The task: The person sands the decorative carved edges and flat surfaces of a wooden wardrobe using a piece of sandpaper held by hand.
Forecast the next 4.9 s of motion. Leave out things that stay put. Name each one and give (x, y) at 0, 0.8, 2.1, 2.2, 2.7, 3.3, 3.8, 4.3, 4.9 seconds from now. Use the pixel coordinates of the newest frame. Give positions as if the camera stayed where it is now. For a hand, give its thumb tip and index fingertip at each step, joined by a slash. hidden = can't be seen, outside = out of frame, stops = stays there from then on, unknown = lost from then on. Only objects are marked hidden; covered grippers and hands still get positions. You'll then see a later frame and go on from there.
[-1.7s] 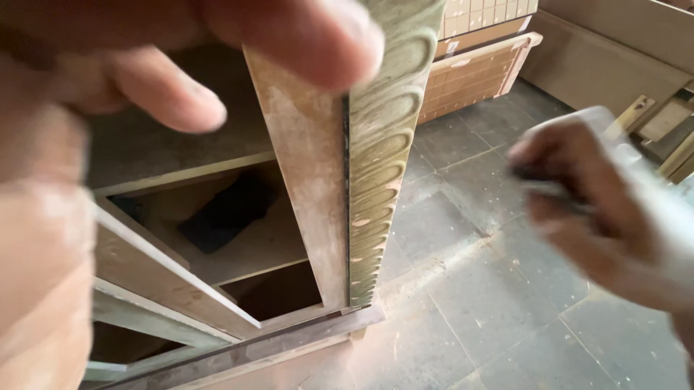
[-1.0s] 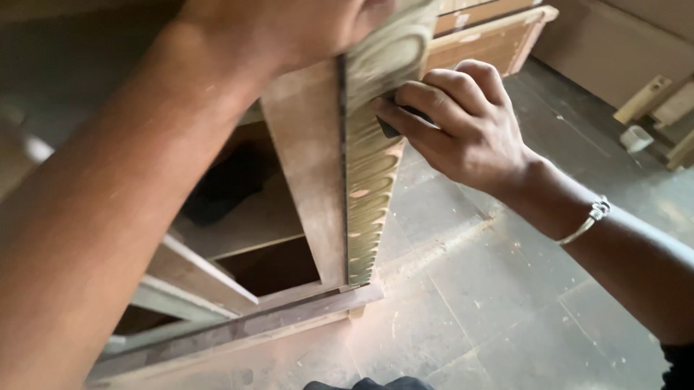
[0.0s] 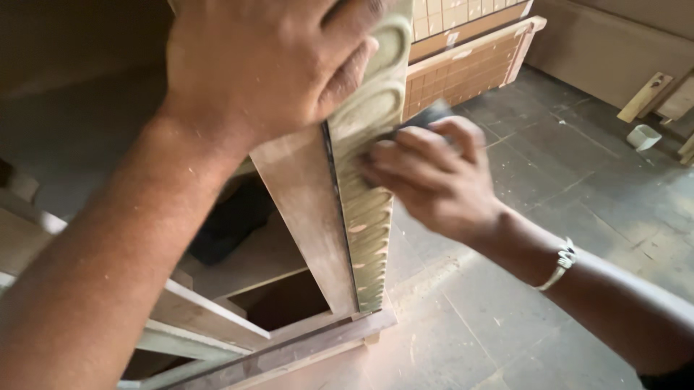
small dark folded sandpaper piece: (412, 125) (388, 171) (395, 159) (419, 164) (415, 206) (413, 213) (419, 195) (412, 228) (441, 182)
left hand: (363, 42)/(357, 4) (356, 59)/outside (358, 62)/(395, 3) (361, 65)/(402, 5) (382, 89)/(430, 34) (404, 107)/(438, 63) (399, 118)/(432, 77) (405, 118)/(430, 80) (398, 116)/(426, 79)
right hand: (364, 184)/(350, 175) (368, 195)/(352, 182) (374, 185)/(367, 176) (383, 181)/(380, 168) (404, 204)/(407, 177) (400, 215)/(416, 184) (398, 216)/(414, 195) (399, 208)/(408, 178) (414, 187)/(419, 167)

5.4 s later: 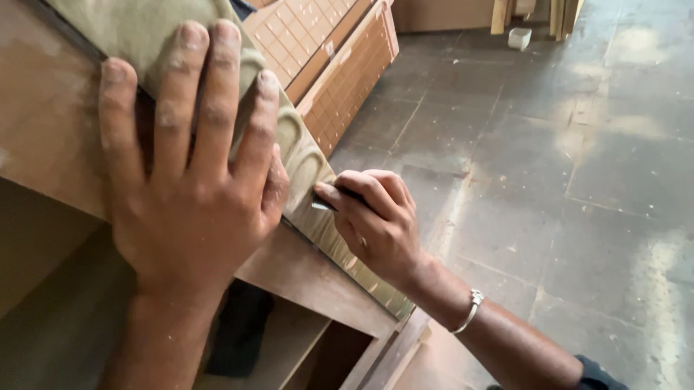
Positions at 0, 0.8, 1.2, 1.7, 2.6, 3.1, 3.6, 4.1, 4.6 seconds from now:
small dark folded sandpaper piece: (338, 197) (391, 168) (374, 184) (344, 188) (348, 183) (368, 170) (329, 208) (321, 202) (344, 226)
left hand: (262, 146)/(260, 102) (277, 148)/(276, 105) (280, 145)/(280, 104) (284, 148)/(284, 103) (267, 146)/(265, 102) (280, 148)/(272, 109) (276, 147)/(271, 99) (280, 148)/(268, 101) (273, 140)/(264, 105)
right hand: (336, 215)/(323, 198) (362, 173)/(354, 154) (360, 195)/(349, 186) (351, 191)/(342, 184) (347, 209)/(334, 176) (352, 201)/(330, 183) (327, 216)/(313, 187) (322, 205)/(301, 184) (339, 236)/(328, 199)

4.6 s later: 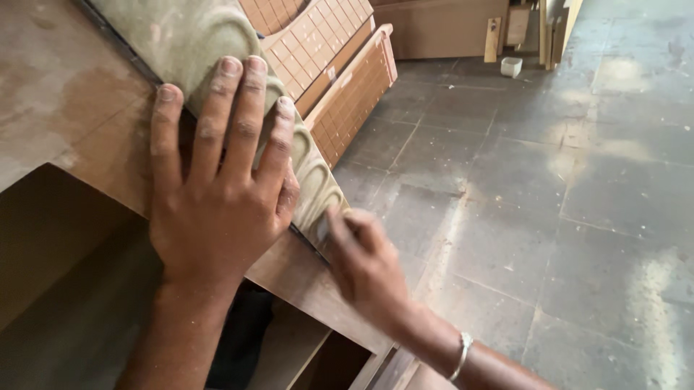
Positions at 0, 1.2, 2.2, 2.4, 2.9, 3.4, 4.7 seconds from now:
small dark folded sandpaper piece: (347, 227) (339, 246) (313, 219) (313, 209) (302, 229) (327, 225) (367, 269)
left hand: (284, 146)/(277, 115) (273, 152)/(271, 121) (252, 136)/(247, 88) (278, 144)/(281, 102) (285, 159)/(286, 129) (290, 195)/(292, 166) unknown
right hand: (342, 237)/(332, 201) (340, 248)/(328, 236) (328, 231)/(303, 210) (336, 205)/(312, 199) (324, 230)/(301, 222) (336, 229)/(313, 230) (375, 268)/(359, 267)

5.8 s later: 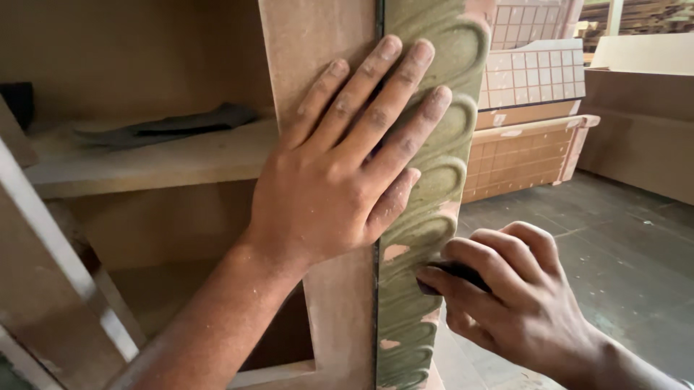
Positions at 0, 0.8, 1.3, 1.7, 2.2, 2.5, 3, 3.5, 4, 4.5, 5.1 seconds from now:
small dark folded sandpaper piece: (450, 276) (431, 270) (457, 262) (416, 270) (472, 231) (462, 241) (430, 276) (458, 271) (467, 299) (460, 252) (413, 264)
left hand: (413, 161)/(440, 92) (417, 177)/(438, 99) (405, 173)/(432, 109) (419, 192)/(436, 122) (401, 219)/(414, 162) (402, 234)/(415, 188) (367, 247)/(393, 208) (399, 271)/(389, 210) (401, 277)/(387, 214) (395, 274)/(393, 227) (385, 282)/(383, 253)
right hand: (432, 303)/(410, 276) (420, 315)/(391, 292) (411, 303)/(400, 291) (411, 310)/(390, 291) (413, 288)/(396, 274) (405, 299)/(395, 290) (404, 298)/(392, 284) (440, 297)/(428, 265) (451, 305)/(438, 270) (460, 269)/(439, 243) (433, 276)/(416, 249)

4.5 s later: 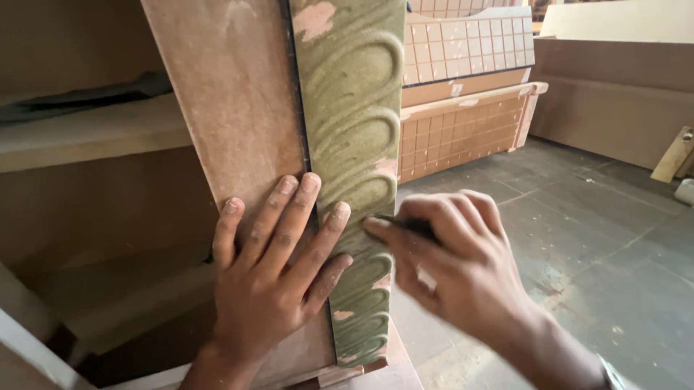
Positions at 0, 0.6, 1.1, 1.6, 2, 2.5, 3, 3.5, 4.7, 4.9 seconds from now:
small dark folded sandpaper piece: (410, 227) (366, 246) (373, 234) (383, 219) (394, 215) (397, 217) (401, 219) (446, 244) (350, 285) (380, 266)
left hand: (348, 258)/(341, 210) (340, 267)/(335, 238) (348, 277)/(310, 253) (350, 285)/(301, 243) (355, 283)/(303, 238) (370, 275)/(335, 233) (370, 273)/(348, 232) (361, 300)/(359, 259) (357, 340)/(335, 300) (357, 341)/(333, 299)
right hand: (412, 245)/(387, 221) (387, 256)/(366, 229) (359, 254)/(338, 231) (344, 262)/(332, 246) (378, 241)/(355, 232) (413, 216)/(399, 209) (405, 234)/(388, 218) (419, 239)/(407, 217) (366, 283)/(324, 269) (367, 285)/(329, 271)

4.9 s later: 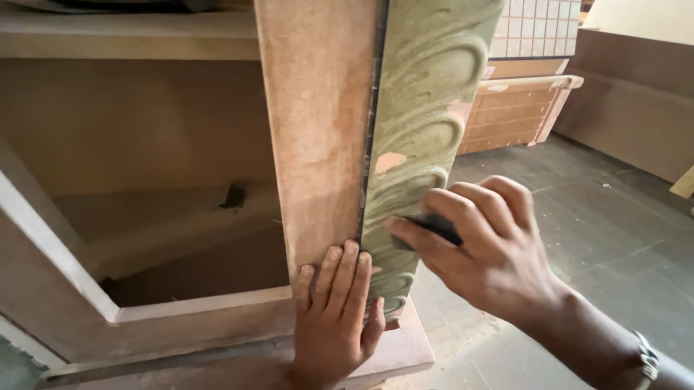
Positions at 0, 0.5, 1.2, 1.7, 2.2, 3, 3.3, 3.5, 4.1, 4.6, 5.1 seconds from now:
small dark folded sandpaper piece: (425, 227) (397, 231) (407, 211) (485, 271) (442, 233) (420, 357) (399, 325) (413, 268) (406, 315) hidden hidden
left hand: (378, 298)/(363, 255) (377, 298)/(362, 257) (373, 298)/(362, 259) (380, 295)/(373, 255) (375, 296)/(369, 257) (408, 353)/(419, 307) (389, 350)/(394, 300) (395, 308)/(410, 276) (412, 340)/(431, 280) (376, 341)/(421, 294) (360, 351)/(400, 296)
right hand: (407, 245)/(376, 224) (405, 248)/(387, 228) (411, 245)/(390, 226) (452, 240)/(449, 222) (445, 228)/(432, 216) (446, 334)/(441, 328) (436, 330)/(429, 313) (434, 319)/(425, 305) (446, 323)/(432, 308) (460, 317)/(433, 308) (472, 317)/(437, 306)

